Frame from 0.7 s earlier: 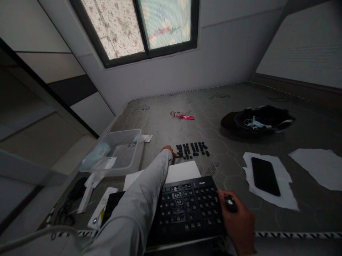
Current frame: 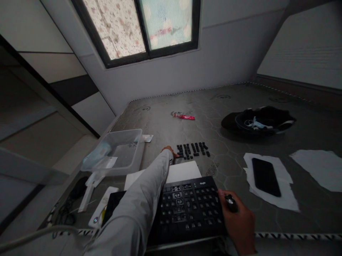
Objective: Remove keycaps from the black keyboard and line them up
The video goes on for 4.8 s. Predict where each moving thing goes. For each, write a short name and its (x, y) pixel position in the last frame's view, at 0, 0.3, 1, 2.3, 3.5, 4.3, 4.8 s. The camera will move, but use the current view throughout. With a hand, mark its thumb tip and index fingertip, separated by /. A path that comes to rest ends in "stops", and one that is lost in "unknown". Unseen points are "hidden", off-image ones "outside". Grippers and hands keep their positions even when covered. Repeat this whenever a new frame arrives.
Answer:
black prying tool: (231, 203) (229, 201) (257, 216) (180, 177) (179, 175) (178, 173) (173, 173)
left hand: (179, 159)/(173, 154) (175, 153)/(170, 148) (161, 223)/(162, 217) (167, 198)/(167, 190) stops
right hand: (219, 194)/(219, 195) (219, 194)/(218, 195) (241, 200)/(231, 201) (171, 170)/(172, 179) (168, 170)/(170, 180) (167, 169)/(170, 179) (163, 169)/(165, 179)

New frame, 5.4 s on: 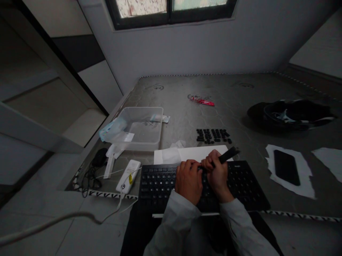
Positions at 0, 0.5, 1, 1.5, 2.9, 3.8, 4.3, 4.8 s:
black prying tool: (224, 157) (230, 167) (231, 157) (232, 158) (225, 155) (244, 165) (251, 168) (248, 168)
small black keycap: hidden hidden hidden hidden hidden (196, 166) (200, 126) (192, 130)
left hand: (201, 171)/(203, 168) (201, 171)/(203, 167) (199, 171)/(203, 168) (200, 171)/(203, 168) (201, 172)/(203, 167) (195, 166)/(199, 165) (200, 127)/(197, 126) (193, 128)/(190, 128)
right hand: (212, 151)/(211, 162) (215, 157)/(214, 170) (221, 147)/(219, 161) (226, 147)/(221, 162) (212, 151)/(214, 164) (232, 158)/(231, 166) (249, 168)/(243, 167) (248, 167)/(244, 170)

